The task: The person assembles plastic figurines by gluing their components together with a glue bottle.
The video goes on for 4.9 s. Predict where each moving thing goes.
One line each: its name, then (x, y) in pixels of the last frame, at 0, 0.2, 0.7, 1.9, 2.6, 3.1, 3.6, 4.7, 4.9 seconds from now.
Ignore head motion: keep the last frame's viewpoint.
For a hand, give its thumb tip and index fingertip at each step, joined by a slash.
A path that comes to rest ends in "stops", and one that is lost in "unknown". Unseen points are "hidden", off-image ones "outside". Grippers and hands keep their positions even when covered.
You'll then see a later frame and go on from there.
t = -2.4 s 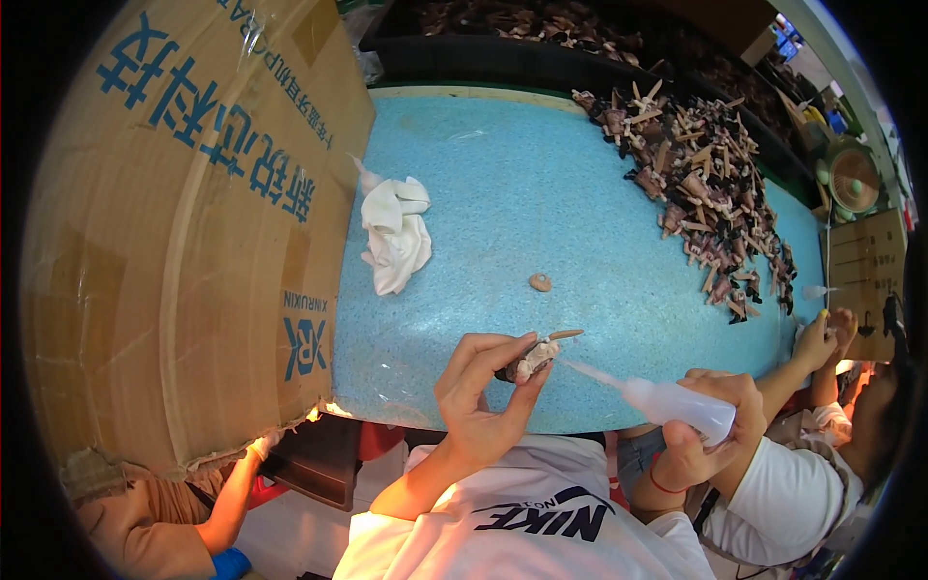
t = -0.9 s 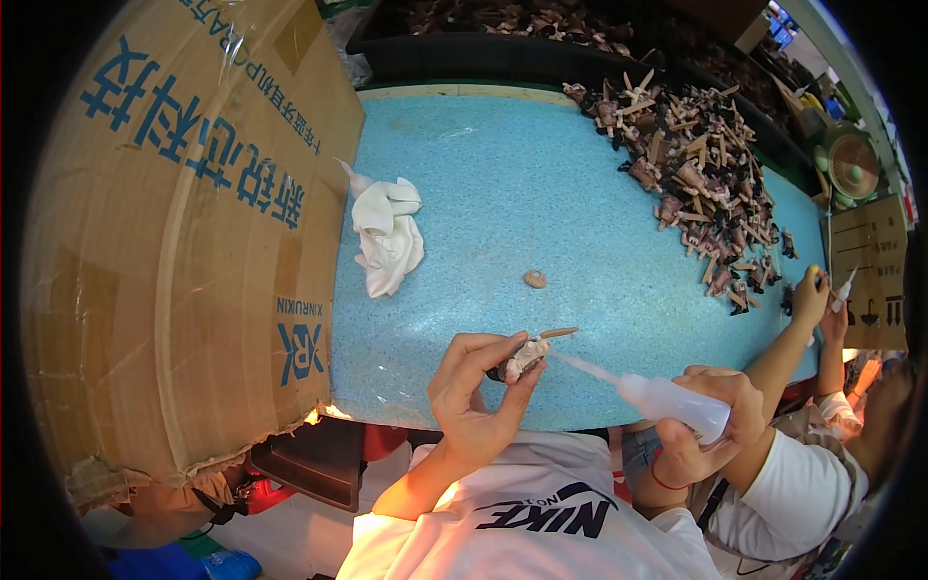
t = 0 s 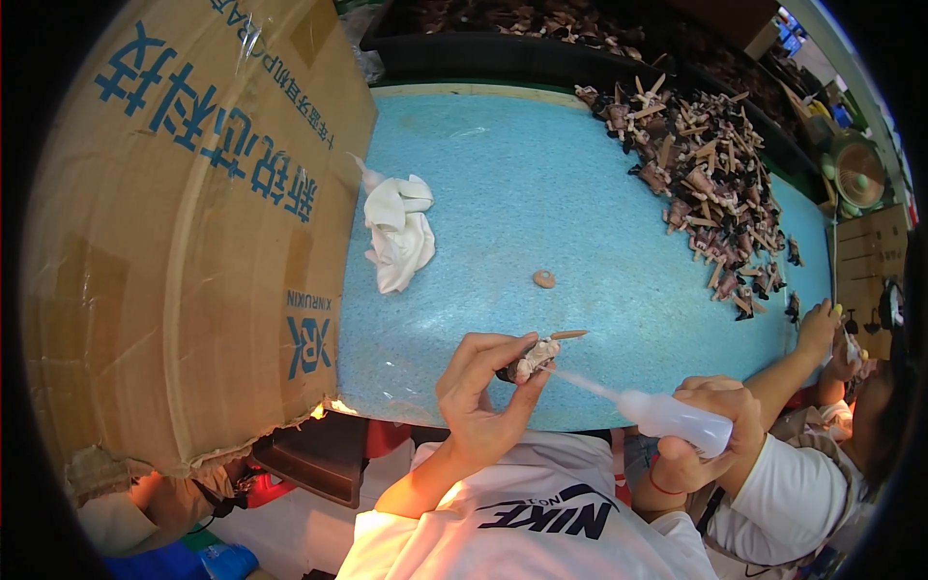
plastic figurine with tan sword: (532, 361) (531, 362) (531, 361) (526, 361) (518, 360) (458, 342) (446, 343) (500, 354) (510, 357)
translucent glue bottle: (668, 418) (659, 418) (656, 423) (668, 417) (720, 372) (655, 283) (604, 256) stops
small round tan figurine part: (544, 278) (544, 278) (544, 278) (544, 278) (544, 278) (544, 278) (544, 278) (572, 358) (560, 375)
left hand: (537, 373)/(528, 341) (540, 373)/(529, 339) (537, 374)/(527, 342) (533, 372)/(523, 349) (530, 374)/(523, 350) (471, 356)/(470, 337) (456, 359)/(455, 334) (503, 362)/(490, 331) (506, 365)/(499, 337)
right hand: (653, 442)/(689, 403) (637, 441)/(676, 403) (625, 442)/(669, 406) (639, 437)/(678, 405) (733, 407)/(720, 362) (657, 299)/(661, 273) (596, 274)/(613, 244) (583, 362)/(573, 342) (569, 383)/(560, 347)

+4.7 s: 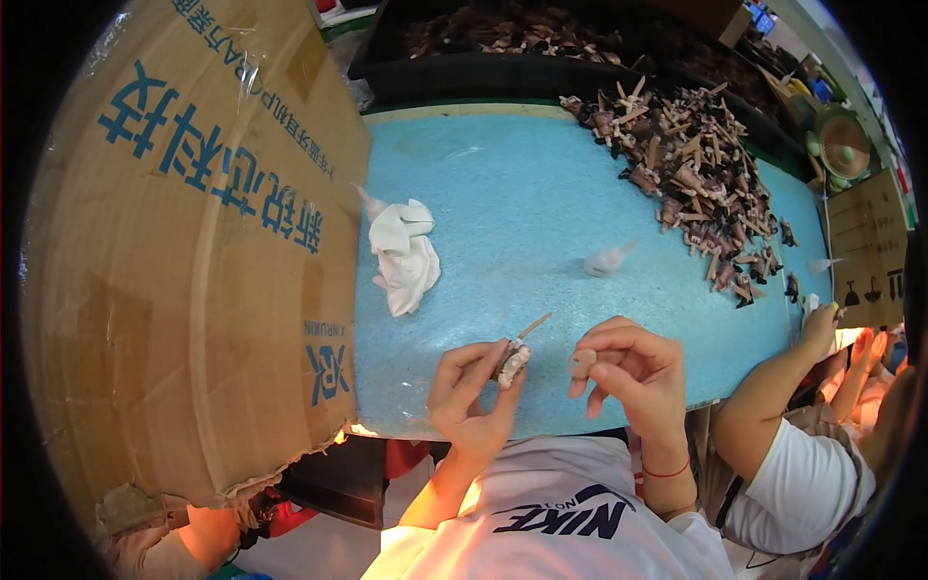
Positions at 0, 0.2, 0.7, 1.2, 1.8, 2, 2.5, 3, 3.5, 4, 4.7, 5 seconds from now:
plastic figurine with tan sword: (513, 365) (523, 367) (529, 370) (537, 371) (537, 373) (536, 372) (540, 371) (546, 362) (552, 370) (558, 372) (566, 371) (570, 370)
small round tan figurine part: (583, 362) (574, 379) (557, 379) (564, 379) (562, 377) (559, 378) (561, 377) (565, 375) (569, 381) (578, 380) (588, 378) (593, 378)
left hand: (516, 372)/(502, 344) (519, 375)/(511, 349) (517, 381)/(514, 354) (522, 382)/(525, 356) (516, 377)/(524, 357) (519, 377)/(523, 356) (515, 379)/(530, 359) (537, 393)/(536, 338) (550, 396)/(541, 344) (554, 396)/(547, 345) (552, 392)/(556, 345) (557, 395)/(563, 346)
right hand: (594, 365)/(583, 347) (582, 386)/(571, 352) (566, 383)/(567, 361) (573, 381)/(585, 359) (571, 380)/(581, 364) (567, 382)/(580, 368) (569, 384)/(584, 373) (573, 380)/(581, 362) (578, 387)/(583, 378) (578, 384)/(583, 382) (582, 382)/(591, 360) (587, 382)/(597, 307)

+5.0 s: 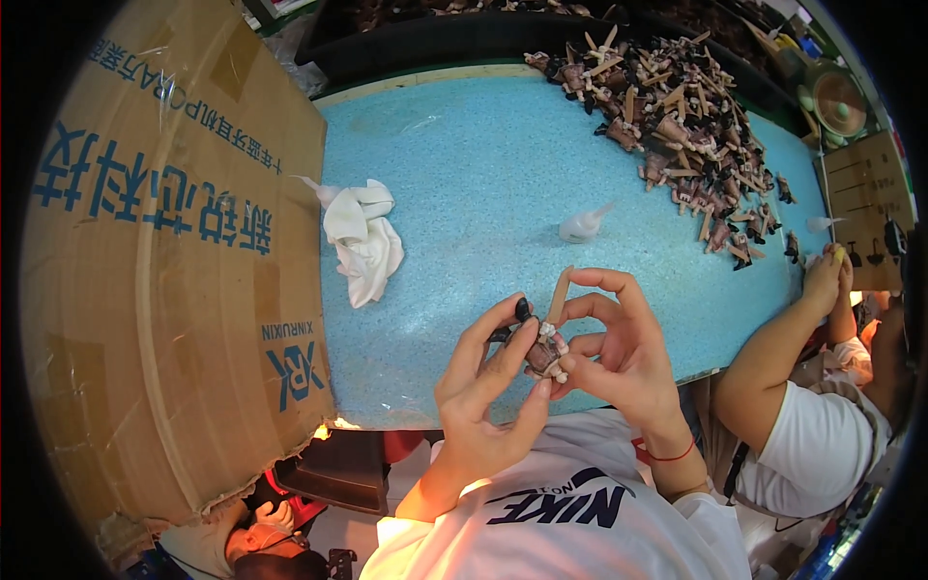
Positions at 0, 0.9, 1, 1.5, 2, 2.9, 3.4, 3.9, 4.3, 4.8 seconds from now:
plastic figurine with tan sword: (544, 352) (516, 348) (520, 350) (532, 356) (542, 363) (568, 371) (591, 373) (590, 379) (592, 382) (594, 393)
small round tan figurine part: (567, 362) (492, 357) (493, 358) (508, 361) hidden hidden hidden hidden hidden hidden
left hand: (533, 379)/(534, 327) (467, 356)/(522, 330) (470, 360)/(523, 338) (465, 357)/(522, 343) (544, 396)/(541, 331) (582, 399)/(565, 346) (595, 398)/(590, 347) (589, 412)/(599, 358) (584, 414)/(601, 362) (597, 425)/(595, 364)
right hand: (564, 365)/(571, 280) (557, 364)/(568, 323) (544, 371)/(560, 331) (545, 381)/(562, 343) (563, 394)/(579, 326) (578, 392)/(596, 283) (604, 384)/(617, 273) (609, 399)/(644, 270) (608, 407)/(661, 277) (603, 414)/(661, 289)

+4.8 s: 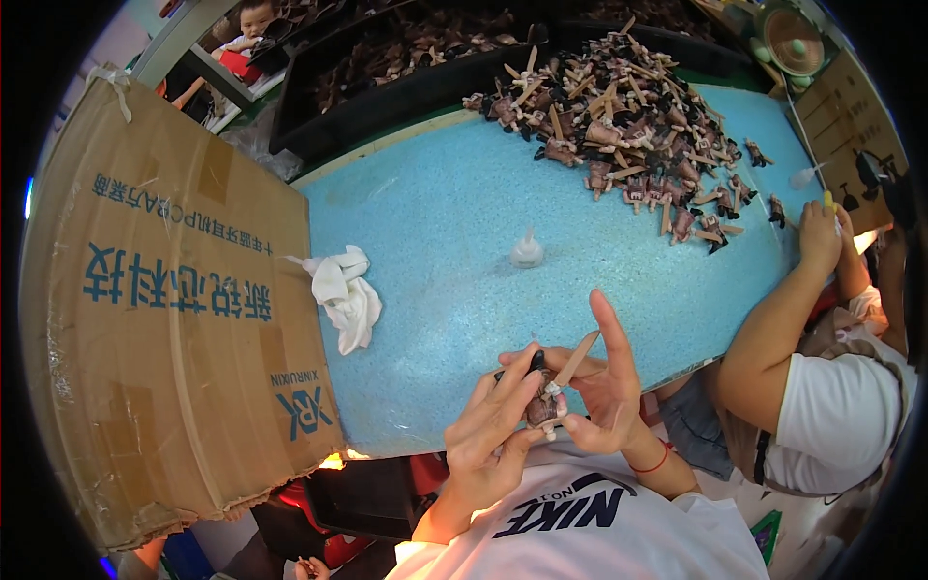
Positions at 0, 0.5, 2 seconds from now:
plastic figurine with tan sword: (542, 402) (546, 402) (562, 388)
left hand: (552, 431)/(535, 375) (551, 428)/(544, 378) (557, 417)/(562, 363)
right hand: (562, 421)/(595, 294) (569, 420)/(598, 297) (573, 405)/(627, 309)

